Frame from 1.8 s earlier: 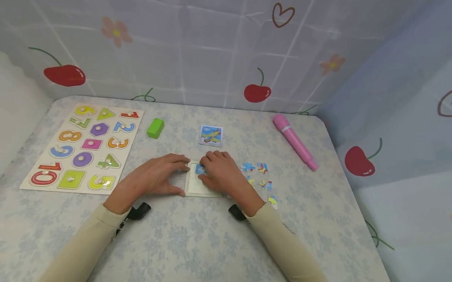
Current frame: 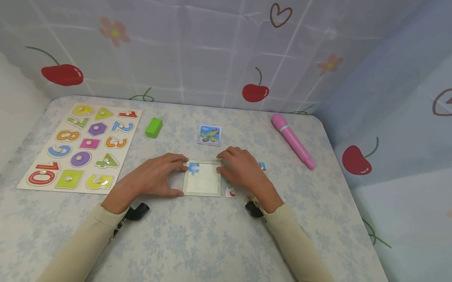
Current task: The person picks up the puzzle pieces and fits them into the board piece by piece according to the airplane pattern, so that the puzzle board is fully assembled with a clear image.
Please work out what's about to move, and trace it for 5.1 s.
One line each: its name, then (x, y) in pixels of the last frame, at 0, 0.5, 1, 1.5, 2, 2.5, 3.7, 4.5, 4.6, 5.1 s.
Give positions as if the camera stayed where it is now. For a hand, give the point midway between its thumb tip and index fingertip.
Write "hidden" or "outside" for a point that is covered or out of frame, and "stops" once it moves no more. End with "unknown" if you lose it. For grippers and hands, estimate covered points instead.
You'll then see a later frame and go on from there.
blue sky edge puzzle piece: (247, 166) (247, 166) (247, 166) (247, 166) (246, 165) (243, 165) (214, 167) (205, 168) stops
right hand: (220, 165) (238, 162) (249, 163) (250, 167) (250, 167) (246, 167) (218, 168) (209, 170) stops

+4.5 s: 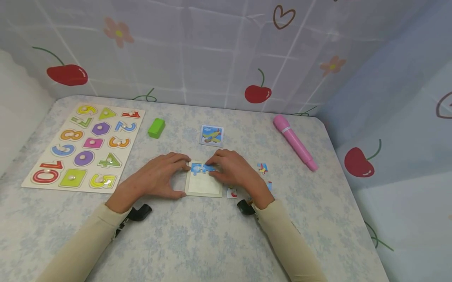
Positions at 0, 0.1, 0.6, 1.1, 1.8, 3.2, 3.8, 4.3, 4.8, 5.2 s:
airplane tail corner puzzle piece: (263, 168) (263, 168) (263, 168) (263, 168) hidden (263, 168) (263, 168) (259, 167) (248, 167) (242, 166)
right hand: (210, 170) (210, 171) (208, 171) (210, 172) (233, 163) (263, 167) (264, 170) (260, 169) (250, 170) (243, 167)

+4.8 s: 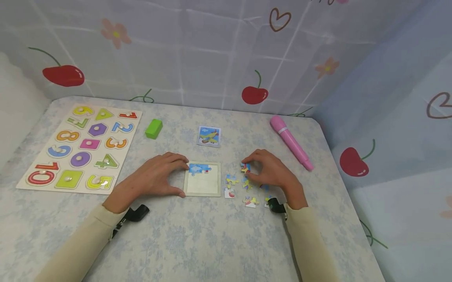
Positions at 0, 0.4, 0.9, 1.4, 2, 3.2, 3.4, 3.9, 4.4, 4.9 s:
airplane tail corner puzzle piece: (246, 168) (240, 166) (228, 165) (220, 168) (215, 168) stops
right hand: (247, 170) (240, 168) (229, 166) (221, 170) (216, 170) (218, 172) (223, 171) (232, 173) (234, 180) (233, 179)

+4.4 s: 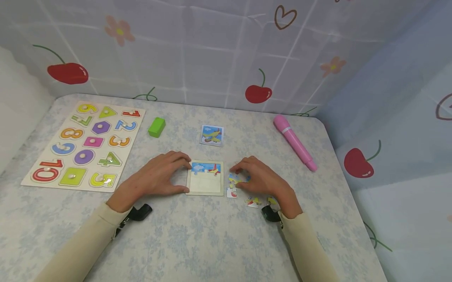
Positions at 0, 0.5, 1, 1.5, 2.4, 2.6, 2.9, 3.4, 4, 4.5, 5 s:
airplane nose edge puzzle piece: (233, 180) (232, 179) (230, 178) (221, 177) (200, 177) stops
right hand: (236, 179) (235, 178) (231, 177) (224, 178) (203, 177) (201, 177) (199, 177) (199, 179) (209, 174) (227, 171) (239, 175)

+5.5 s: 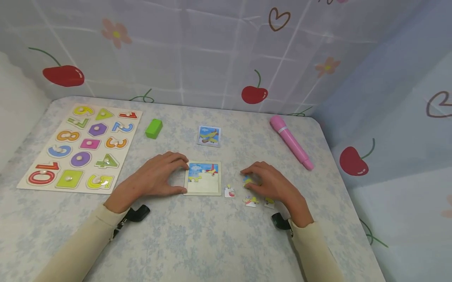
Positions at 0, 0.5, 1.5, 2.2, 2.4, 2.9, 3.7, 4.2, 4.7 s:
yellow airplane body puzzle piece: (248, 181) (248, 183) (244, 182) (228, 177) (221, 176) (210, 177) (204, 178) stops
right hand: (246, 181) (247, 185) (244, 185) (228, 181) (223, 180) (209, 180) (204, 181) stops

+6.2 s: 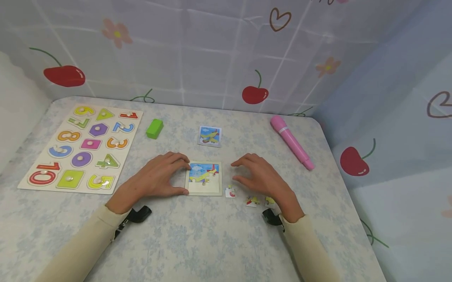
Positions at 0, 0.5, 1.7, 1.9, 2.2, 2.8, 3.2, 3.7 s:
right hand: (236, 174) (249, 176) (268, 186) (267, 186) (265, 184) (262, 186) (263, 190) (257, 189)

